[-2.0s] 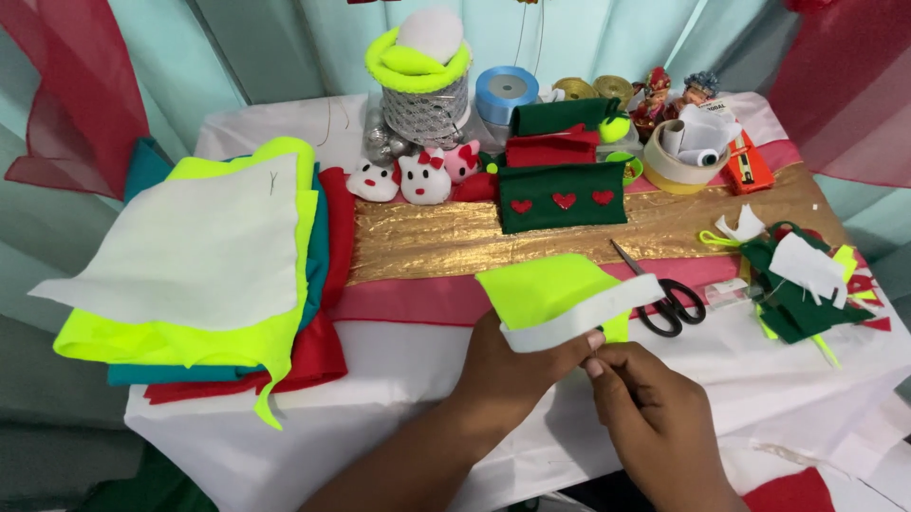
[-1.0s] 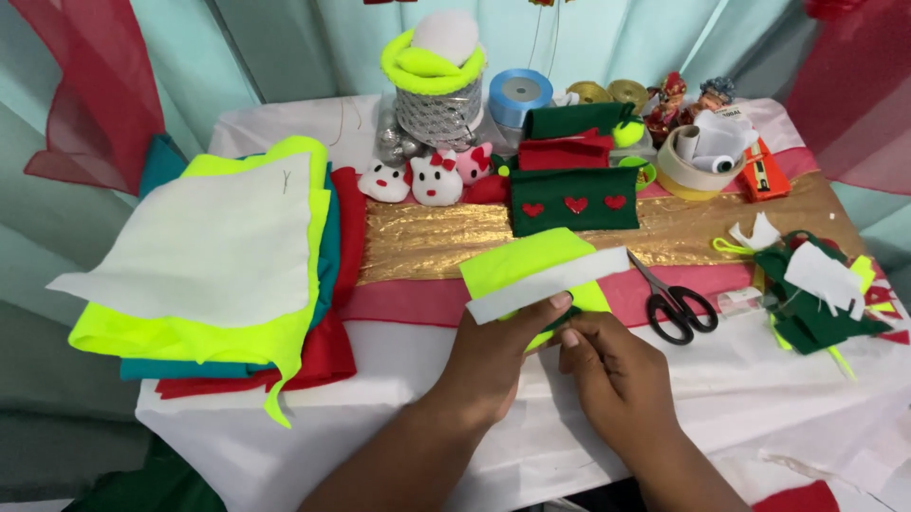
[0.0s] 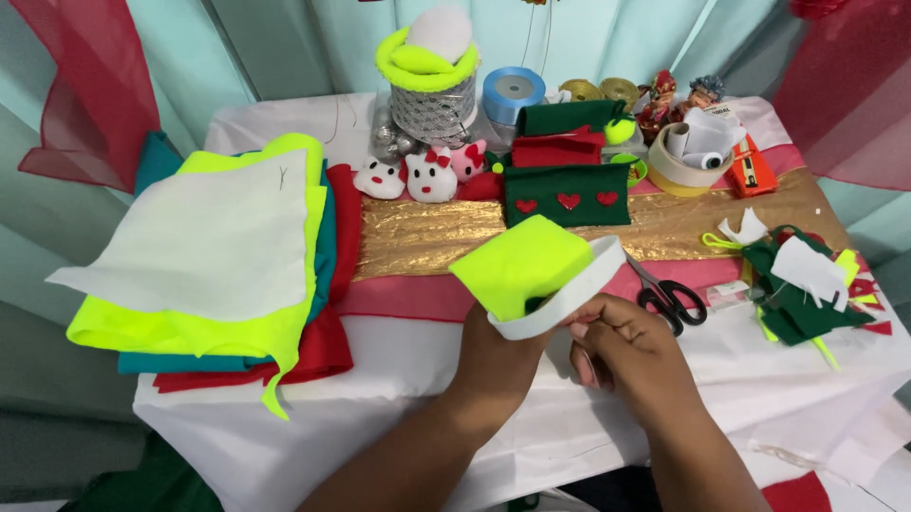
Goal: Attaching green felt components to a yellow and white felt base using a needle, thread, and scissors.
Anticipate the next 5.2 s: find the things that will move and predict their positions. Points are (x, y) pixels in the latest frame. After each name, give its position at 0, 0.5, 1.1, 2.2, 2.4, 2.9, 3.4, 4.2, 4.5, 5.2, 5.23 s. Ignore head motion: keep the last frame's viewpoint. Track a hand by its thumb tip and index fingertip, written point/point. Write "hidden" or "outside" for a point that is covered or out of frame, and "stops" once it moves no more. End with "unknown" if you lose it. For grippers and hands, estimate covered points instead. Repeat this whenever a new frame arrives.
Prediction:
neon yellow felt pouch with white strap and green patch: (530, 276) (529, 275) (530, 278) (536, 286) (537, 286) (540, 292) (544, 295) (536, 280) stops
sewing needle with white thread: hidden hidden (550, 315) hidden hidden (560, 322) (564, 323) (567, 323) hidden hidden hidden
left hand: (566, 306)/(552, 297) (562, 291)/(554, 270) (555, 289)/(551, 266) (554, 292)/(555, 261) (551, 288)/(553, 260) (547, 297)/(557, 270) (551, 304)/(558, 279) (566, 310)/(563, 284) (567, 298)/(562, 273) (570, 304)/(569, 277) (570, 304)/(569, 276)
right hand: (576, 325)/(567, 336) (563, 323)/(551, 327) (557, 327)/(549, 325) (576, 334)/(560, 325) (573, 333)/(561, 324) (570, 333)/(562, 325) (569, 334)/(566, 328) (571, 332)/(579, 318) (572, 333)/(569, 325) stops

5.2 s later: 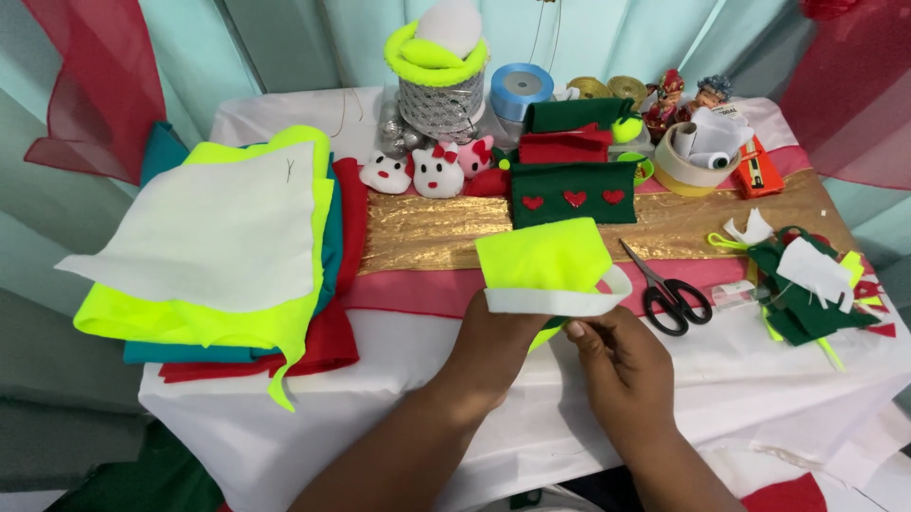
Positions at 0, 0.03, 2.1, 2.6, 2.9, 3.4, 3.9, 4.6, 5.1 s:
neon yellow felt pouch with white strap and green patch: (547, 277) (546, 279) (578, 315) (579, 317) (578, 317) (559, 305) (558, 301) (552, 298) (563, 307)
sewing needle with white thread: hidden hidden hidden hidden hidden (615, 343) (600, 331) (601, 343) (603, 331)
left hand: (579, 301)/(577, 274) (579, 301)/(578, 273) (601, 339)/(584, 307) (598, 346)/(582, 311) (597, 343)/(582, 308) (581, 316)/(583, 285) (584, 320)/(586, 294) (579, 314)/(581, 295) (585, 323)/(591, 299)

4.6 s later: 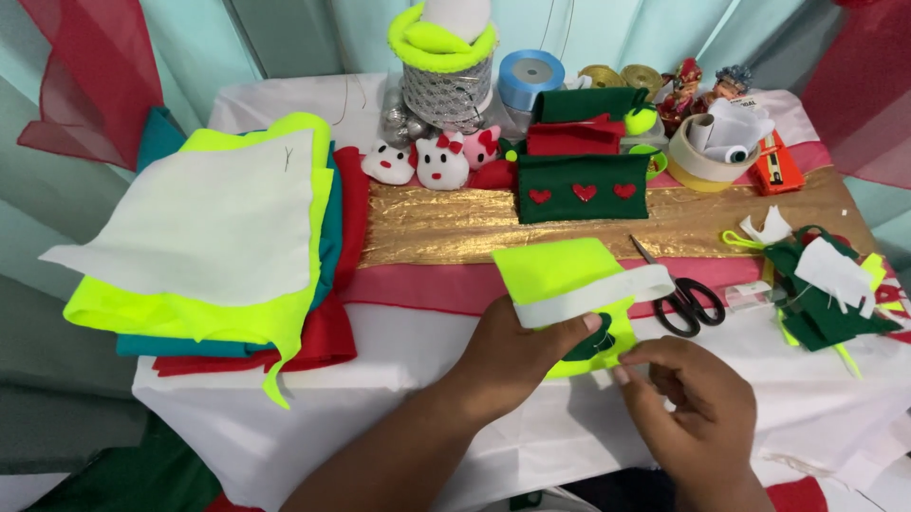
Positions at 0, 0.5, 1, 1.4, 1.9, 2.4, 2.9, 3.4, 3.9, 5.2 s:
neon yellow felt pouch with white strap and green patch: (565, 302) (576, 311) (581, 318) (579, 314) (573, 312) (572, 312) (565, 305) (575, 316) (580, 322) (598, 331)
sewing needle with white thread: (615, 350) (618, 337) (635, 336) (626, 347) (616, 346) (613, 350) (607, 345) (614, 345) (609, 349) (718, 344)
left hand: (593, 320)/(595, 298) (600, 330)/(605, 304) (605, 340)/(609, 311) (602, 336)/(607, 306) (601, 329)/(607, 305) (598, 327)/(602, 303) (591, 318)/(595, 300) (600, 331)/(606, 301) (607, 362)/(611, 320) (613, 366)/(613, 334)
right hand: (624, 372)/(627, 363) (632, 345)/(632, 325) (654, 337)/(649, 331) (639, 354)/(644, 347) (625, 359)/(625, 351) (654, 414)/(654, 393) (599, 380)/(613, 382) (626, 355)/(629, 329) (624, 351)/(621, 340) (747, 346)/(752, 350)

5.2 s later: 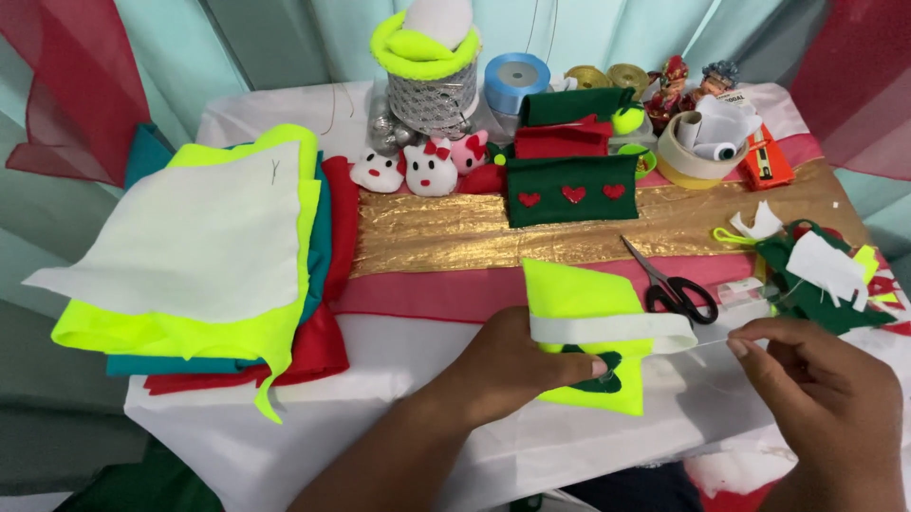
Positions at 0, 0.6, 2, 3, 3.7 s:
neon yellow felt pouch with white strap and green patch: (587, 334) (586, 334) (580, 309) (585, 317) (600, 326)
sewing needle with white thread: (709, 343) (729, 337) hidden hidden hidden
left hand: (601, 369)/(602, 337) (601, 368)/(602, 333) (589, 329)/(593, 300) (592, 338)/(589, 302) (608, 365)/(605, 310)
right hand: (737, 344)/(743, 347) (771, 330)/(775, 329) (617, 347)/(684, 372) (621, 353)/(683, 373) (625, 354)/(618, 335)

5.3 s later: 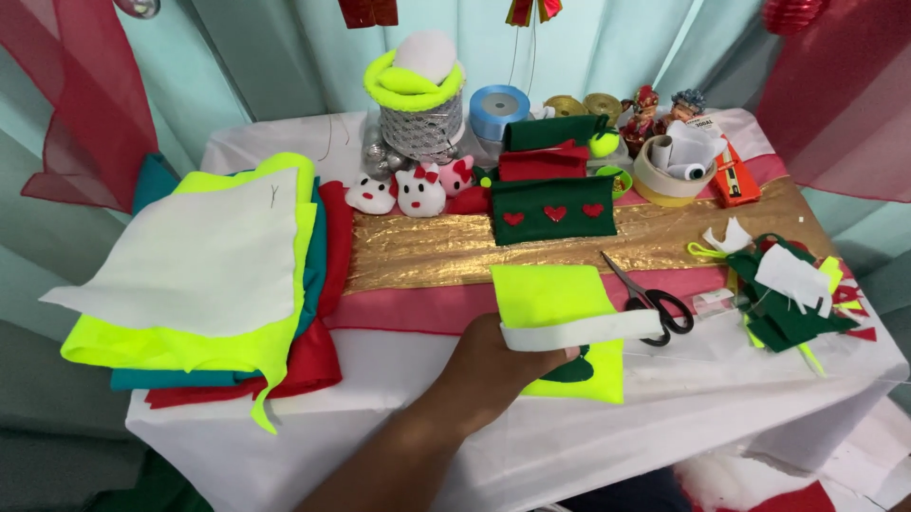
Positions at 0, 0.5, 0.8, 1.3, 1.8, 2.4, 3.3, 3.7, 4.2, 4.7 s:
sewing needle with white thread: hidden hidden hidden (596, 349) (601, 349) (599, 354) (611, 362) (597, 359) (589, 348) (588, 353)

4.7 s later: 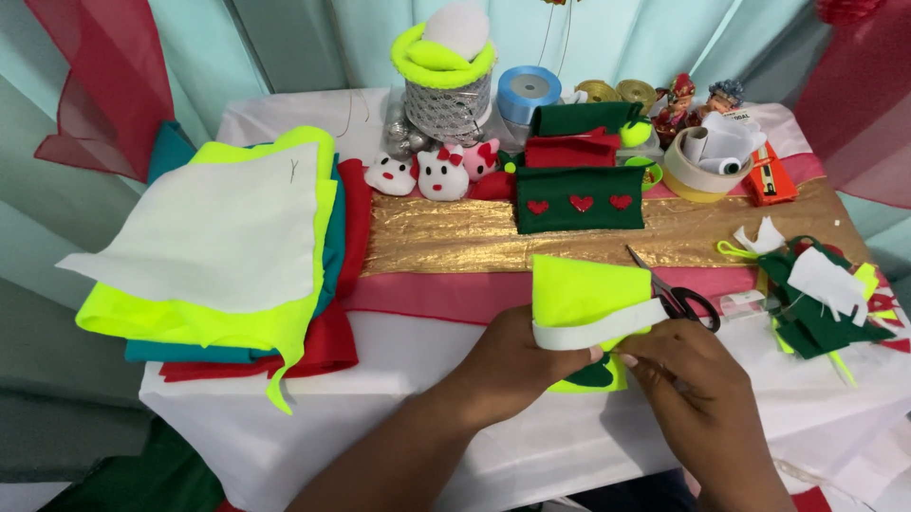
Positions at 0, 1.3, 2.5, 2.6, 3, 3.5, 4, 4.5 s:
neon yellow felt pouch with white strap and green patch: (588, 320) (589, 325) (585, 321) (584, 321) (586, 321) (594, 322) (587, 317) (572, 306)
sewing needle with white thread: (613, 354) (618, 363) (626, 350) (627, 349) (628, 349) (606, 366) (552, 426) hidden
left hand: (600, 354)/(608, 317) (600, 355)/(608, 332) (600, 348)/(610, 314) (599, 350)/(609, 315) (604, 352)/(611, 314) (605, 356)/(613, 320) (596, 336)/(607, 312) (588, 322)/(596, 302)
right hand: (637, 363)/(616, 348) (623, 360)/(616, 358) (630, 360)/(629, 332) (643, 357)/(632, 337) (641, 360)/(645, 341) (610, 376)/(600, 370) (545, 495)/(559, 469) outside

